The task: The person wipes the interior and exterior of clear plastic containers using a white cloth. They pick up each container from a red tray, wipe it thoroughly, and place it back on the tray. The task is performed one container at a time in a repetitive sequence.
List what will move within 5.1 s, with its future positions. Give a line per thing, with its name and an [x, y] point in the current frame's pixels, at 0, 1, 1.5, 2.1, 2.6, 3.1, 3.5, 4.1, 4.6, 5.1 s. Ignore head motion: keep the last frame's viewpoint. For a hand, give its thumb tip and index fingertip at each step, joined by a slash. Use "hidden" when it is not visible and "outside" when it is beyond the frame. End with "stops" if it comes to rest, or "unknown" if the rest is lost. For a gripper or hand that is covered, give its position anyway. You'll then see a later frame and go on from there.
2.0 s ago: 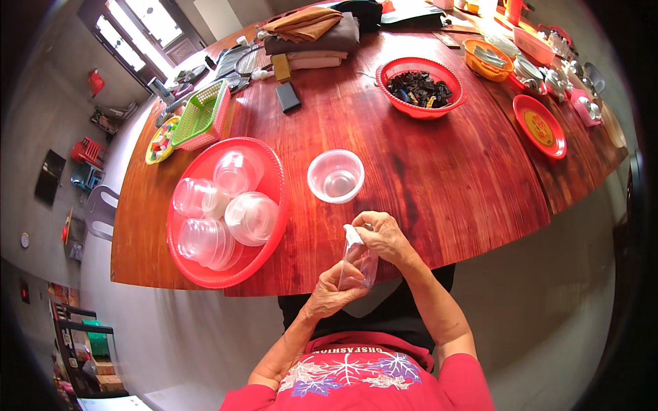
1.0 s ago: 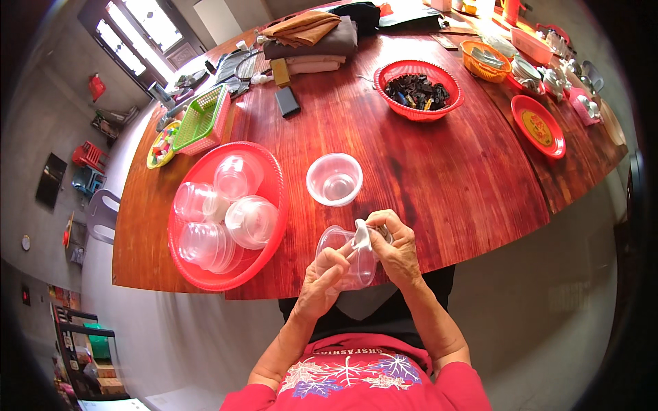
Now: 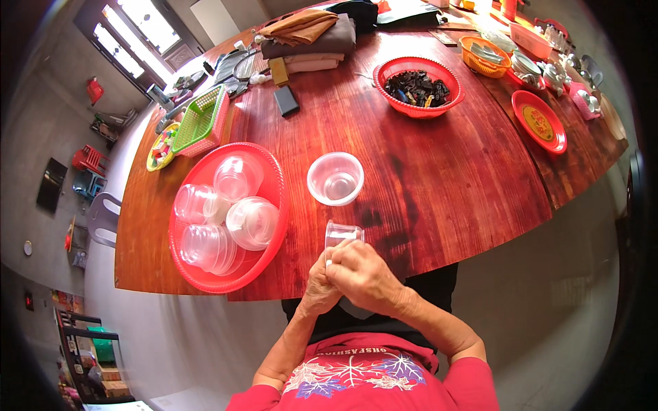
clear plastic container: [343, 242] [353, 269] [335, 250] [332, 254] [334, 259] [338, 251] [343, 255] [357, 284] [353, 291] [361, 273]
white cloth: [330, 264] [342, 253] [329, 263] [351, 244] [357, 237] [337, 263] [340, 261] [371, 253] [344, 273] [377, 249]
left hand: [357, 277]/[353, 252] [362, 291]/[362, 276] [340, 274]/[339, 257] [325, 267]/[320, 265] [323, 267]/[317, 264] [334, 270]/[328, 265] [347, 284]/[342, 274] [340, 307]/[335, 301] [344, 309]/[340, 301] [340, 307]/[341, 243]
right hand: [336, 272]/[334, 268] [342, 248]/[340, 243] [338, 271]/[334, 261] [356, 256]/[357, 244] [361, 246]/[361, 235] [346, 270]/[342, 260] [352, 267]/[350, 260] [369, 249]/[364, 249] [352, 266]/[349, 261] [378, 245]/[378, 241]

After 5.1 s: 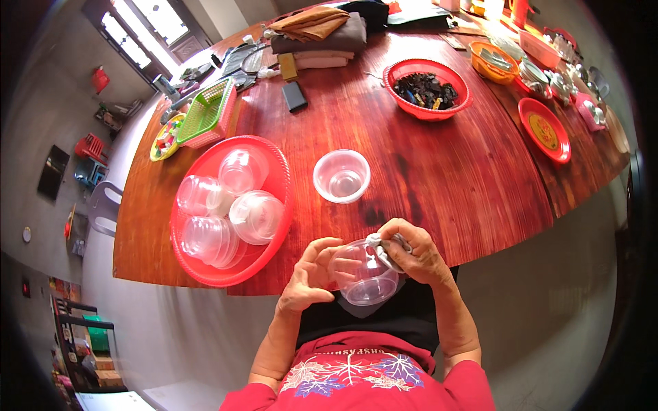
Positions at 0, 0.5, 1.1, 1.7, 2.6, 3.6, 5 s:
clear plastic container: [364, 271] [348, 262] [350, 250] [345, 248] [343, 242] [332, 244] [340, 256]
white cloth: [381, 249] [340, 247] [370, 228] [373, 222] [359, 251] [341, 261] [357, 243]
left hand: [342, 304]/[345, 241] [373, 273]/[350, 246] [364, 271]/[330, 247] [357, 274]/[324, 245] [341, 263]/[332, 230] [325, 247]/[319, 221] [329, 271]/[328, 219]
right hand: [383, 245]/[382, 241] [349, 253]/[344, 245] [371, 230]/[371, 225] [372, 224]/[371, 224] [365, 251]/[365, 247] [348, 266]/[349, 257] [365, 262]/[359, 241]

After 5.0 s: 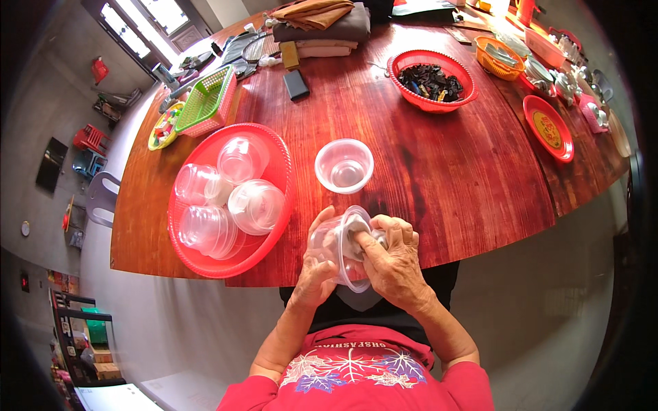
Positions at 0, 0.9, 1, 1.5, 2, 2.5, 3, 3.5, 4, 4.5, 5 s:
white cloth: [359, 234] [342, 250] [330, 263] [331, 260] [340, 240] [331, 269] [324, 266] [320, 267] [329, 258] [343, 244] [348, 273]
left hand: [331, 264]/[329, 210] [324, 271]/[334, 216] [317, 269]/[336, 218] [305, 265]/[334, 218] [308, 265]/[335, 218] [317, 266]/[336, 214] [310, 260]/[320, 211] [300, 240]/[337, 220] [320, 262]/[319, 212] [320, 242]/[345, 233] [316, 237]/[333, 224]
right hand: [367, 255]/[361, 233] [347, 283]/[341, 269] [339, 288]/[330, 277] [335, 269]/[333, 259] [341, 265]/[337, 247] [336, 279]/[323, 268] [336, 290]/[326, 269] [330, 289]/[326, 277] [333, 287]/[333, 272] [365, 259]/[353, 242] [361, 286]/[345, 265]

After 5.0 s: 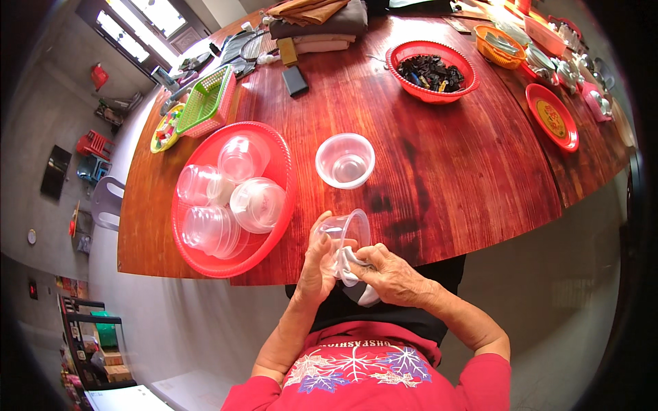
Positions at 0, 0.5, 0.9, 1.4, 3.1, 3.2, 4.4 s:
clear plastic container: [340, 242] [352, 263] [351, 251] [355, 258] [353, 261] [354, 261] [360, 251]
white cloth: [352, 270] [341, 225] [363, 216] [361, 186] [359, 225] [358, 225] [343, 268]
left hand: [318, 235]/[335, 220] [316, 229]/[350, 224] [313, 235]/[344, 224] [317, 230]/[353, 223] [327, 238]/[356, 223] [328, 238]/[355, 223] [311, 233]/[369, 232]
right hand: [365, 283]/[349, 262] [349, 243]/[339, 213] [364, 239]/[364, 209] [359, 232]/[361, 194] [359, 230]/[358, 216] [357, 231]/[356, 216] [351, 292]/[346, 286]

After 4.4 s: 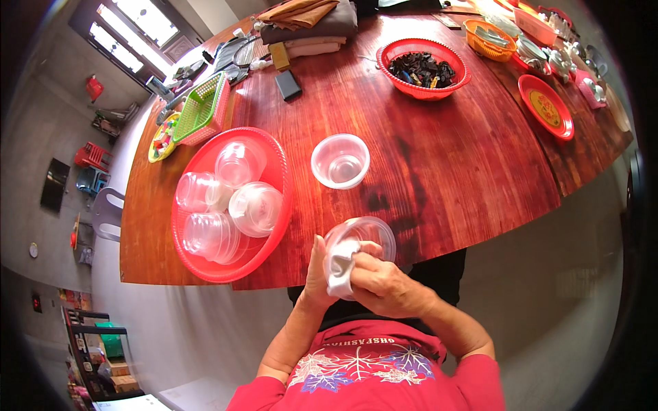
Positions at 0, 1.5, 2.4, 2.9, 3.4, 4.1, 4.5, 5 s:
clear plastic container: [359, 250] [374, 227] [361, 235] [350, 228] [352, 238] [350, 241] [346, 227] [371, 243]
white cloth: [342, 267] [410, 212] [361, 212] [340, 231] [379, 214] [371, 244] [360, 254] [368, 228]
left hand: [309, 234]/[367, 231] [370, 274]/[343, 245] [376, 267]/[381, 255] [361, 265]/[361, 239] [342, 258]/[348, 257] [348, 253]/[351, 250] [334, 232]/[342, 222] [356, 249]/[380, 245]
right hand: [351, 290]/[347, 285] [407, 219]/[407, 203] [353, 212]/[356, 194] [345, 253]/[337, 238] [388, 200]/[376, 198] [366, 219]/[364, 211] [357, 259]/[353, 249] [360, 217]/[354, 204]

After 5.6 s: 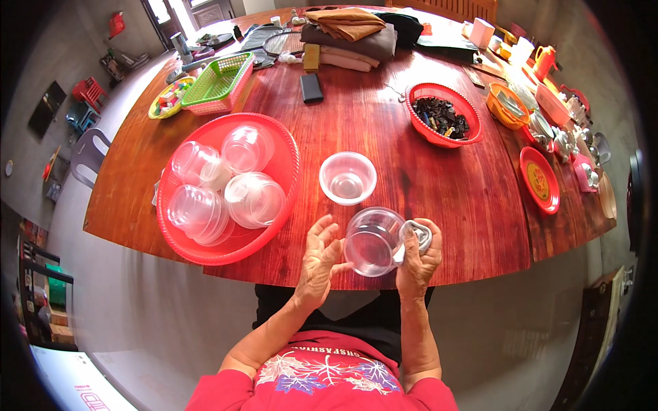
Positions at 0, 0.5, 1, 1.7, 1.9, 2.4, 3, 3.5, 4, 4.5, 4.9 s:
clear plastic container: [375, 241] [346, 236] [345, 257] [343, 260] [344, 261] [350, 261] [242, 191] [256, 196] [258, 197] [252, 199] [252, 199]
white cloth: [413, 238] [349, 276] [354, 246] [339, 246] [337, 276] [370, 239] [359, 257] [367, 254] [369, 252] stops
left hand: [337, 241]/[333, 220] [320, 229]/[330, 215] [312, 229]/[348, 227] [305, 233]/[348, 233] [308, 233]/[348, 236] [328, 246]/[339, 225] [260, 209]/[232, 170] [272, 215]/[257, 173] [282, 209]/[261, 170] [348, 207]/[349, 193] [350, 204]/[346, 200]
right hand: [406, 233]/[414, 223] [358, 270]/[360, 255] [354, 265]/[351, 239] [340, 262]/[340, 247] [340, 284]/[339, 270] [373, 253]/[368, 237] [374, 267]/[370, 256] [378, 264]/[376, 252] stops

